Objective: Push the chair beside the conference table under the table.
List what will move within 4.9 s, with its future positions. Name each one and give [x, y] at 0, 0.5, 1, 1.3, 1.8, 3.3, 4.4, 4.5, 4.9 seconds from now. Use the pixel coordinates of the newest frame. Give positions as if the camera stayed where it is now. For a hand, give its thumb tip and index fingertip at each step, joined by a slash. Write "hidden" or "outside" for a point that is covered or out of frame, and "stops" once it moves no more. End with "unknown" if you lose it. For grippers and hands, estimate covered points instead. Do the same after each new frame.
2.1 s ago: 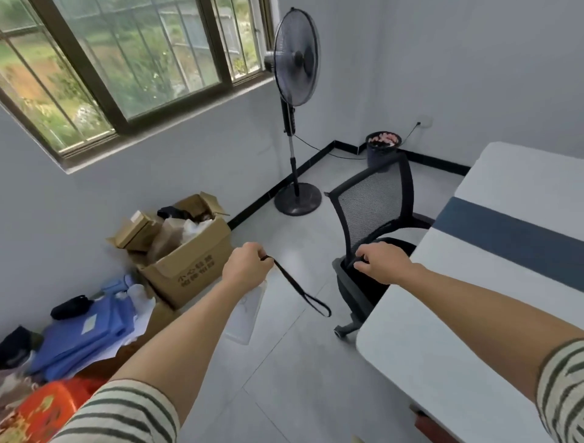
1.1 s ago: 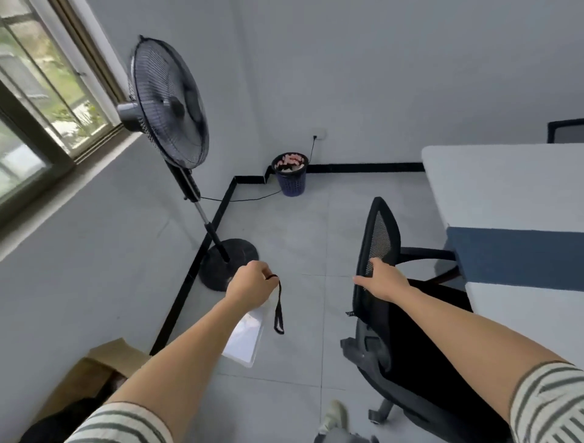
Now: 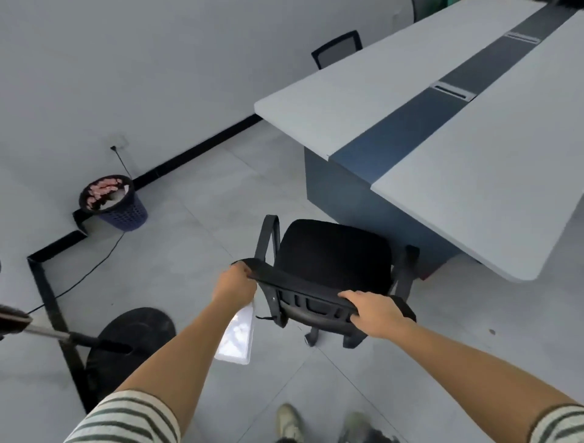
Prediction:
white employee badge with black lanyard: [236, 334] [255, 387] [245, 318] [244, 270] [243, 208] [188, 51] [265, 14] [272, 13] [290, 14]
black mesh office chair: [327, 279] [333, 307] [336, 275] [343, 255] [347, 250] hidden hidden hidden hidden
black mesh office chair: [337, 50] [337, 50] [337, 50] [337, 50] [337, 50] [337, 50] [321, 44] [327, 48] [339, 55]
left hand: [248, 283]/[248, 273] [316, 361]/[295, 336] [292, 274]/[285, 264] [302, 229]/[297, 225] [278, 197]/[280, 183] [205, 40]/[205, 41] [283, 9]/[283, 10] [290, 10]/[290, 11] [307, 13]/[307, 15]
right hand: [351, 313]/[339, 291] [400, 344]/[381, 323] [369, 300]/[360, 284] [370, 268]/[363, 254] [335, 252]/[343, 239] [253, 58]/[260, 59] [313, 33]/[323, 35] [316, 40]/[328, 42] [323, 54]/[334, 55]

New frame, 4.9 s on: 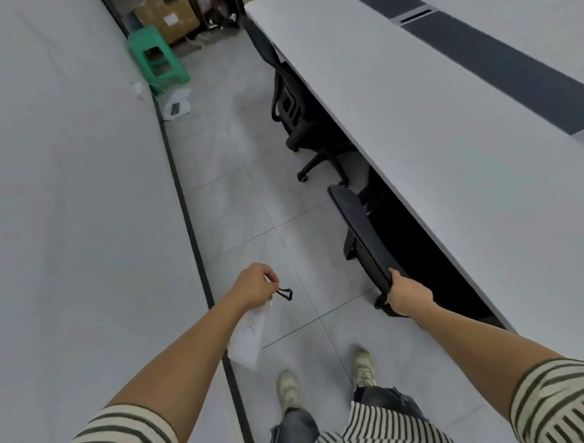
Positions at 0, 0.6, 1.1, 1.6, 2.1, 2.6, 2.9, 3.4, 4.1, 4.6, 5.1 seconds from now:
white employee badge with black lanyard: [248, 335] [234, 332] [223, 393] [262, 320] [309, 241] [311, 222] [274, 194] [199, 119] [201, 60] [199, 56] [185, 85]
black mesh office chair: [383, 251] [366, 309] [358, 352] [381, 304] [393, 264] [386, 265] [398, 283] [376, 230] stops
black mesh office chair: [299, 105] [299, 105] [299, 105] [299, 105] [299, 105] [299, 105] [299, 105] [299, 105] [281, 72] [260, 73] [237, 87]
left hand: [275, 283]/[277, 284] [265, 300]/[274, 281] [261, 356]/[265, 333] [299, 289]/[301, 271] [342, 215]/[346, 205] [335, 203]/[341, 186] [290, 172]/[295, 171] [215, 95]/[212, 99] [215, 38]/[210, 40] [223, 31]/[216, 37] [199, 59]/[200, 65]
right hand: [396, 294]/[394, 265] [349, 402]/[356, 363] outside/[346, 437] [368, 395]/[375, 362] [402, 305]/[407, 284] [380, 269]/[397, 258] [355, 195]/[363, 189] [271, 100]/[278, 98] [257, 56]/[273, 49] [246, 66]/[253, 62] [199, 95]/[212, 88]

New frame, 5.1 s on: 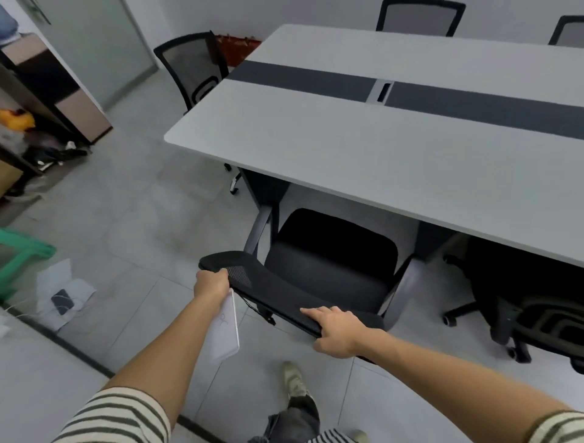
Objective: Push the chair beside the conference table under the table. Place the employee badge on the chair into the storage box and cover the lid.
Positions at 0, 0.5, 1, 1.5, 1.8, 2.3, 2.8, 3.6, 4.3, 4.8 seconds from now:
white employee badge with black lanyard: [224, 329] [236, 347] [257, 265] [260, 225] [241, 215] [142, 187] [14, 143] outside outside outside
black mesh office chair: [315, 274] [322, 287] [320, 237] [315, 209] [304, 196] [271, 174] hidden hidden hidden hidden
left hand: [223, 272]/[219, 276] [233, 287]/[224, 292] [260, 213]/[254, 222] [268, 178]/[258, 187] [264, 175]/[256, 183] [132, 162]/[128, 160] outside outside outside outside
right hand: [317, 343]/[302, 308] [339, 350]/[317, 316] [346, 253]/[332, 236] [341, 214]/[334, 203] [314, 209]/[313, 193] [190, 157]/[192, 155] [23, 136]/[39, 144] outside outside outside

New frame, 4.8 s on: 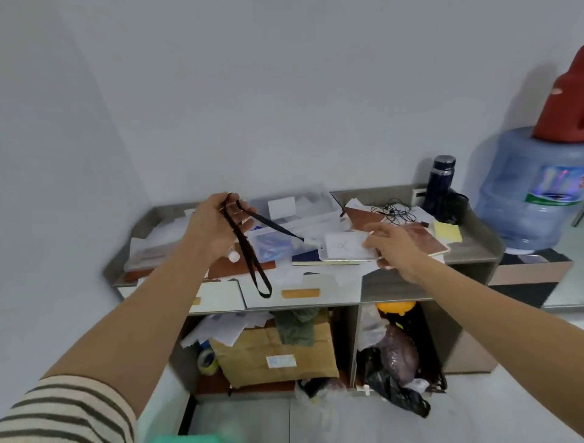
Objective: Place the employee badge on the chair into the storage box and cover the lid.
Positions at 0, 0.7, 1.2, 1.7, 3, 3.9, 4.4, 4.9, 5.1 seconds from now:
white employee badge with black lanyard: [349, 247] [310, 192] [313, 220] [312, 222] [312, 222] [312, 222] hidden hidden hidden
clear plastic box lid: [157, 245] [157, 245] [157, 245] [157, 245] [163, 227] [264, 197] [291, 198] [289, 202] [289, 203]
left hand: [230, 196]/[237, 201] [259, 154]/[259, 152] [267, 227]/[267, 229] [267, 203]/[267, 204] [137, 253]/[132, 262] [217, 209]/[208, 207] [248, 204]/[248, 201] [246, 207]/[242, 202] [247, 207]/[230, 209]
right hand: [365, 244]/[363, 232] [324, 188]/[320, 186] [322, 204]/[317, 207] [306, 203]/[301, 199] [185, 196]/[193, 195] [285, 173]/[293, 179] [326, 192]/[338, 192] [319, 197]/[327, 195] [321, 194]/[328, 192]

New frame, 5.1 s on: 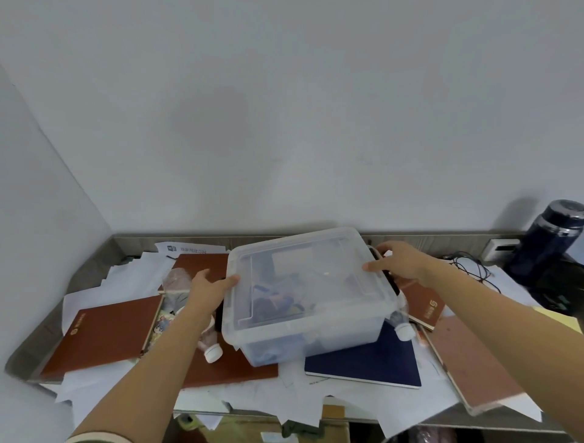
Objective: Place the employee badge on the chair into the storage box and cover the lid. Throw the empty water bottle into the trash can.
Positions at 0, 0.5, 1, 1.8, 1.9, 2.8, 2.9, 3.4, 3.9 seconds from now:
clear plastic storage box: [308, 303] [309, 302] [310, 298] [166, 402] outside outside outside outside outside
clear plastic box lid: [307, 281] [306, 282] [305, 281] [144, 419] outside outside outside outside outside
left hand: [236, 276]/[211, 270] [237, 275]/[230, 279] [232, 261]/[229, 274] outside outside outside outside outside outside
right hand: [362, 267]/[371, 257] [356, 254]/[373, 256] [357, 255]/[367, 253] [213, 329]/[226, 314] [159, 381]/[175, 356] outside outside outside outside

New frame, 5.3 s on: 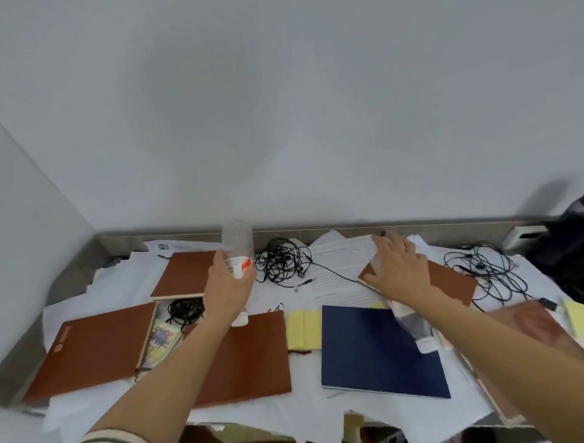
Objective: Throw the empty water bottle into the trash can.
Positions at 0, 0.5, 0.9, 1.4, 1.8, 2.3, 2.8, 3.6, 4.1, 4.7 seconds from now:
empty plastic bottle with red and white label: [238, 267] [245, 279] outside hidden hidden hidden hidden hidden hidden hidden
empty clear plastic bottle with white cap: [404, 301] [379, 277] [295, 307] outside hidden hidden hidden hidden hidden hidden
left hand: [254, 265]/[224, 249] [261, 274]/[237, 247] [178, 364]/[128, 353] unknown
right hand: [364, 275]/[375, 237] [359, 275]/[368, 227] [282, 318]/[266, 266] outside unknown

